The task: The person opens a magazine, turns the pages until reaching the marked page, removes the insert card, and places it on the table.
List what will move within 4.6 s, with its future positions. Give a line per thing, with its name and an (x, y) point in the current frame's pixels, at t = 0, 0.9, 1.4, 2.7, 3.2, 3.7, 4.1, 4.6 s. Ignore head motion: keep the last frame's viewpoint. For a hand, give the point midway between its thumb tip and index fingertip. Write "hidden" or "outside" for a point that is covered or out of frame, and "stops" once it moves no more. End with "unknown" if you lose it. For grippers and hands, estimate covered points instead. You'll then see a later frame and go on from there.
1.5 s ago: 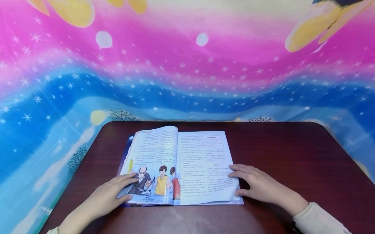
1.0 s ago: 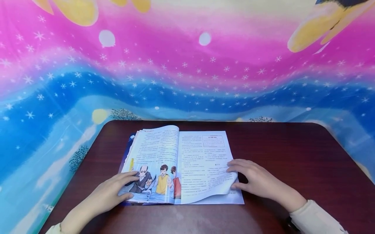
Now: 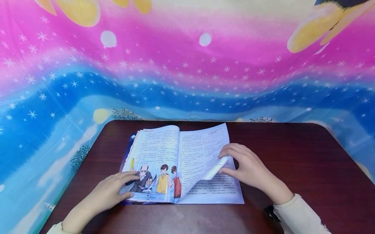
left hand: (139, 187) (170, 174) (191, 172) (179, 165) (156, 165) (137, 167) (128, 174) (123, 183)
right hand: (221, 166) (206, 161) (199, 160) (202, 161) (212, 165) (223, 168) (235, 176) (241, 187)

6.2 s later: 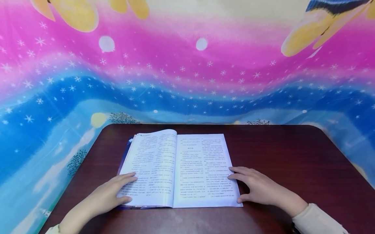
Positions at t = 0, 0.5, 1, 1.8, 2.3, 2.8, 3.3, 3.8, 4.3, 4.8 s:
left hand: (136, 190) (135, 190) (135, 190) (143, 186) (171, 181) (190, 173) (188, 168) (173, 165) (156, 165) (140, 168)
right hand: (236, 190) (231, 184) (226, 175) (216, 167) (207, 163) (197, 160) (192, 159) (195, 156) (207, 161) (216, 167)

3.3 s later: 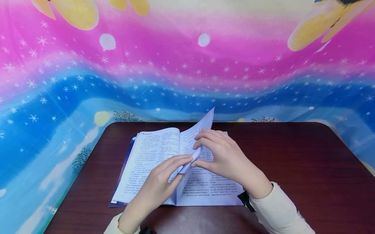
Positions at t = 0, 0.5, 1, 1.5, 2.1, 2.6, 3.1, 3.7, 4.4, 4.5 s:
left hand: (191, 167) (175, 164) (159, 164) (143, 167) (132, 175) (129, 184) (129, 191) (132, 191) stops
right hand: (195, 158) (198, 155) (210, 160) (220, 166) (228, 178) (233, 187) (237, 190) (236, 191) (233, 181) (232, 177)

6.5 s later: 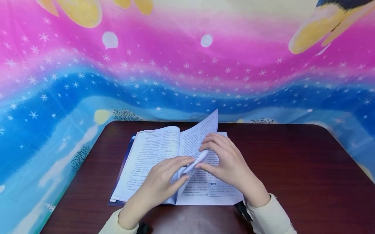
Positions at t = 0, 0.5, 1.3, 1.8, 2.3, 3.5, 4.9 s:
left hand: (194, 169) (192, 167) (163, 166) (140, 169) (126, 176) (125, 188) (135, 182)
right hand: (200, 159) (199, 159) (214, 170) (228, 176) (238, 186) (239, 191) (229, 169)

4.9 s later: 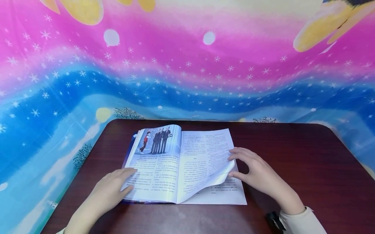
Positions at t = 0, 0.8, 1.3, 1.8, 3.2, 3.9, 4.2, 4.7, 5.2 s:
left hand: (136, 181) (180, 165) (199, 165) (197, 166) (136, 172) (130, 182) (129, 184) (130, 185) (131, 188)
right hand: (231, 169) (217, 159) (203, 156) (204, 154) (231, 163) (238, 177) (237, 186) (239, 191) (240, 191)

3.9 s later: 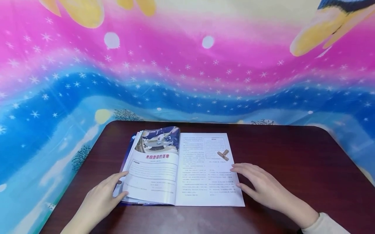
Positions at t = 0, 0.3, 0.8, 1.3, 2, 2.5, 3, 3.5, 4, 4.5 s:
right hand: (236, 179) (235, 187) (237, 192) (238, 193) (236, 186) (231, 176) (222, 168) (210, 165) (198, 162) (194, 162)

